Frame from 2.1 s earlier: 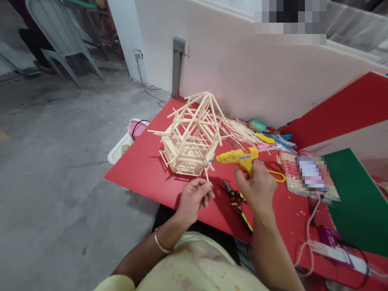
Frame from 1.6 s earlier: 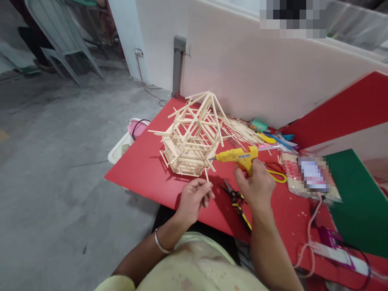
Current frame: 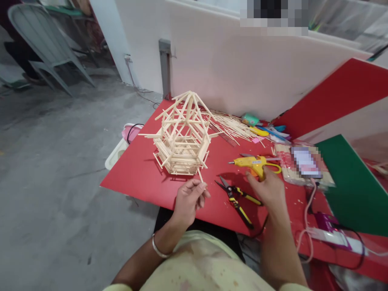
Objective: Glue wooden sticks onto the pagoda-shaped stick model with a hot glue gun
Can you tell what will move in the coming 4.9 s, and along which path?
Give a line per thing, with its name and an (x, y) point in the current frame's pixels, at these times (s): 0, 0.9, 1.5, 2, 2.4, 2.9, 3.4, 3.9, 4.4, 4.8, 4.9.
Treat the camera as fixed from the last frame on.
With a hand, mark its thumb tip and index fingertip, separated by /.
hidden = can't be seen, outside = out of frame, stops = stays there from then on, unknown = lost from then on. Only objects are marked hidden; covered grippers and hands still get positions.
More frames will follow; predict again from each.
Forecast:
yellow hot glue gun: (253, 163) (263, 179) stops
short wooden stick: (201, 175) (212, 178) (206, 164) stops
left hand: (206, 183)/(202, 189) (217, 185)/(219, 191) (196, 172)/(196, 166) (194, 162)/(197, 152) (197, 158)/(194, 155) (198, 158)/(195, 156) (195, 161)/(202, 156) stops
right hand: (246, 173)/(255, 176) (227, 192)/(223, 189) (213, 173)/(213, 170) (212, 172)/(213, 170) (213, 171)/(213, 170) (211, 170)/(212, 169) stops

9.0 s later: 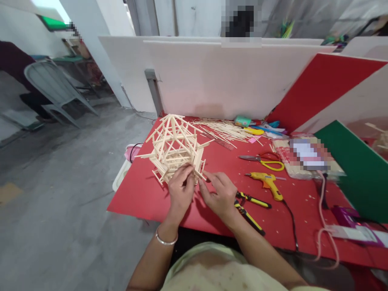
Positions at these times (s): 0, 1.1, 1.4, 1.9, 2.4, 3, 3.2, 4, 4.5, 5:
yellow hot glue gun: (267, 180) (267, 180) (267, 180) (289, 185) (223, 186) (217, 177) (214, 179) (197, 175) (194, 175) (193, 177)
left hand: (190, 174)/(196, 168) (186, 178)/(186, 172) (193, 183)/(192, 176) (179, 199)/(181, 192) (168, 198)/(172, 193) (168, 200)/(171, 196) stops
right hand: (202, 181)/(203, 173) (242, 184)/(241, 176) (271, 191)/(275, 188) (283, 200)/(284, 197) (218, 209)/(225, 208) (211, 195)/(218, 196) (209, 196)/(216, 196) (191, 194)/(199, 191) (186, 194)/(195, 190) (188, 196)/(197, 196)

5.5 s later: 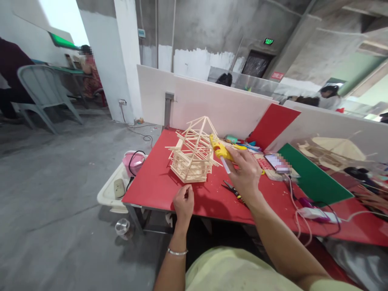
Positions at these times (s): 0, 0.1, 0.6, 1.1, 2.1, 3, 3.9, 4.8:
yellow hot glue gun: (220, 149) (219, 149) (220, 157) (214, 161) (206, 170) (219, 182) (217, 180) (226, 168)
pagoda-shaped stick model: (195, 151) (195, 151) (195, 151) (195, 151) (195, 150) (205, 151) (205, 153) (204, 154)
left hand: (190, 188)/(191, 186) (190, 189)/(191, 186) (190, 189)/(192, 186) (190, 188)/(192, 186) (182, 177)/(181, 171) (204, 182)/(202, 175) (208, 185)/(205, 177) (207, 184)/(204, 178)
right hand: (228, 158)/(227, 147) (227, 159)/(226, 147) (229, 170)/(225, 157) (218, 169)/(217, 162) (217, 177)/(212, 169) (232, 190)/(227, 180) (229, 187)/(224, 178) (231, 179)/(233, 168)

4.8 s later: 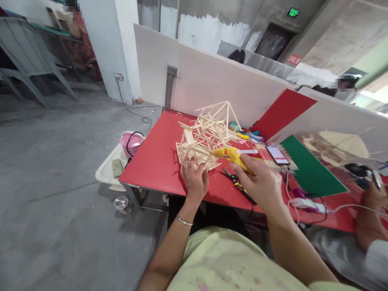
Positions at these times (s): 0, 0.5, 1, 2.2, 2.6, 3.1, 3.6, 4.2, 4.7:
yellow hot glue gun: (230, 154) (215, 165) (215, 155) (215, 152) (208, 162) (207, 165) (201, 165) (196, 166) (197, 167)
right hand: (234, 166)/(238, 155) (225, 172)/(220, 161) (225, 165)/(221, 152) (226, 163)/(224, 150) (219, 172)/(214, 160) (218, 175)/(214, 163) (213, 173)/(207, 164) (210, 173)/(203, 164) (211, 174)/(203, 164)

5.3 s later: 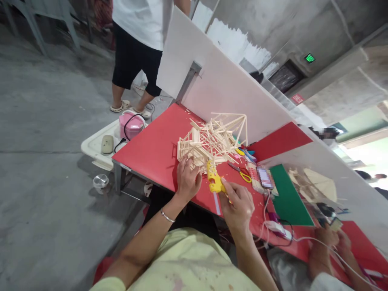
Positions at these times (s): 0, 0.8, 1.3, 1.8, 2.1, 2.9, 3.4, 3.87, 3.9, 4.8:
yellow hot glue gun: (213, 178) (216, 184) (233, 178) (221, 186) (218, 184) (223, 183) (238, 179) (238, 182) (239, 182) (248, 179)
right hand: (223, 192)/(222, 180) (226, 195)/(225, 185) (233, 186)/(238, 178) (225, 197)/(229, 186) (221, 194)/(224, 182) (227, 195)/(230, 184) (239, 188)/(243, 181) (240, 192)/(245, 184) (241, 192)/(246, 184) (246, 184)/(243, 183)

